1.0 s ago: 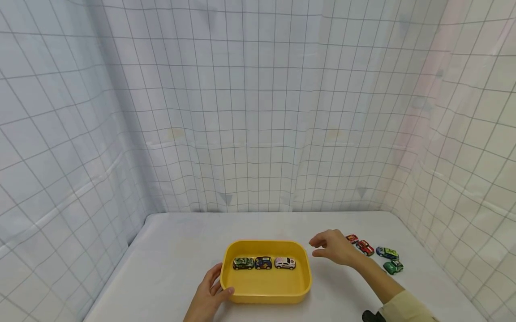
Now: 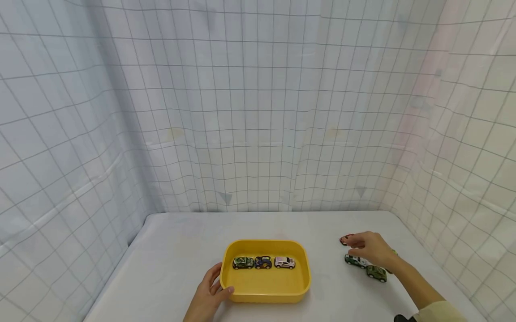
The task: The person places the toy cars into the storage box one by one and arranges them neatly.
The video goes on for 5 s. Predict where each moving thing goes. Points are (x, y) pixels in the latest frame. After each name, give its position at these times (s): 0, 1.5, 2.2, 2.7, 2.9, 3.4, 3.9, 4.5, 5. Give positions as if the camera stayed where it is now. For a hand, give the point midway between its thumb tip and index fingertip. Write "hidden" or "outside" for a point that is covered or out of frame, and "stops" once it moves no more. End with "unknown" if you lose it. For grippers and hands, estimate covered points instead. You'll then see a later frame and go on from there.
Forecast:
bright green toy car: (393, 266) (393, 266) (392, 264) (393, 264) (394, 264) (392, 256) (381, 252) (361, 248) (353, 247)
right hand: (338, 247) (380, 260) (383, 265) (383, 265) (384, 265) (381, 256) (369, 253) (350, 251) (343, 249)

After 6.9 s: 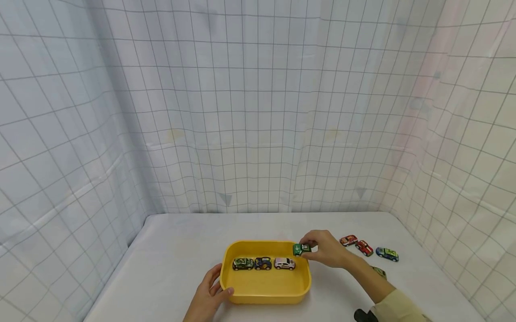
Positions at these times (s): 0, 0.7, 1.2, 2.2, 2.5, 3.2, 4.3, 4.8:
bright green toy car: (302, 249) (291, 253) (280, 256) (252, 268) (246, 270) (242, 273) stops
right hand: (291, 251) (280, 255) (270, 258) (240, 270) (235, 272) (232, 274) (237, 266) (247, 260)

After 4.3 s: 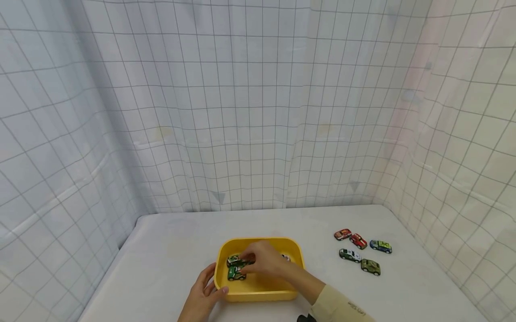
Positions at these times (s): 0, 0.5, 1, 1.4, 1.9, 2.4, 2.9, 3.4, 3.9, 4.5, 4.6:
right hand: (232, 265) (242, 259) (254, 254) (267, 250) (282, 247) (301, 245) (319, 247) (332, 249) (337, 253) stops

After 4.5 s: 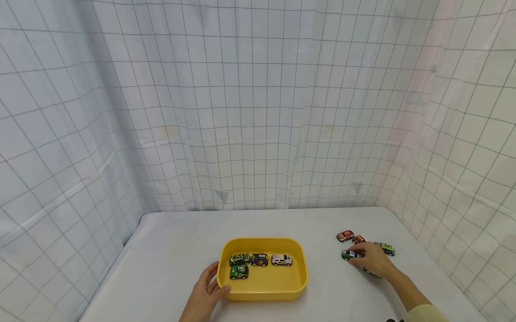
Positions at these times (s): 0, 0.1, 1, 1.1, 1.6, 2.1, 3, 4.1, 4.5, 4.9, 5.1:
white and green toy car: (352, 255) (352, 255) (347, 249) (345, 248) (338, 246) (327, 244) (298, 248) (264, 262) (261, 269) stops
right hand: (339, 256) (339, 255) (335, 249) (334, 248) (325, 246) (314, 246) (284, 251) (253, 265) (249, 270) stops

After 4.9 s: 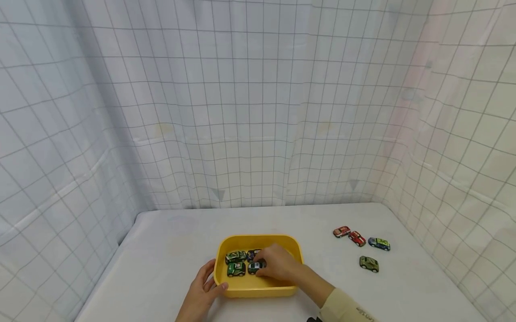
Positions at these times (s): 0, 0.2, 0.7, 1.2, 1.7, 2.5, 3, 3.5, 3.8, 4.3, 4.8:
right hand: (245, 270) (245, 269) (246, 268) (250, 263) (261, 258) (276, 251) (289, 250) (305, 250) (316, 251) (340, 251) (356, 257)

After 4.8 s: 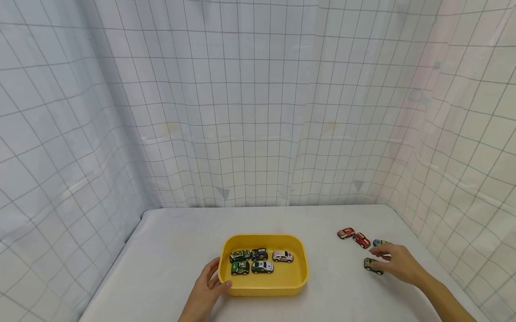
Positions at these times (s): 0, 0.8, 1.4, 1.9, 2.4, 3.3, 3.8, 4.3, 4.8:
olive green toy car: (373, 266) (373, 264) (372, 262) (365, 254) (359, 250) (344, 246) (328, 245) (316, 246) (294, 248)
right hand: (360, 258) (364, 265) (363, 262) (356, 256) (349, 250) (334, 247) (319, 247) (306, 247) (285, 250)

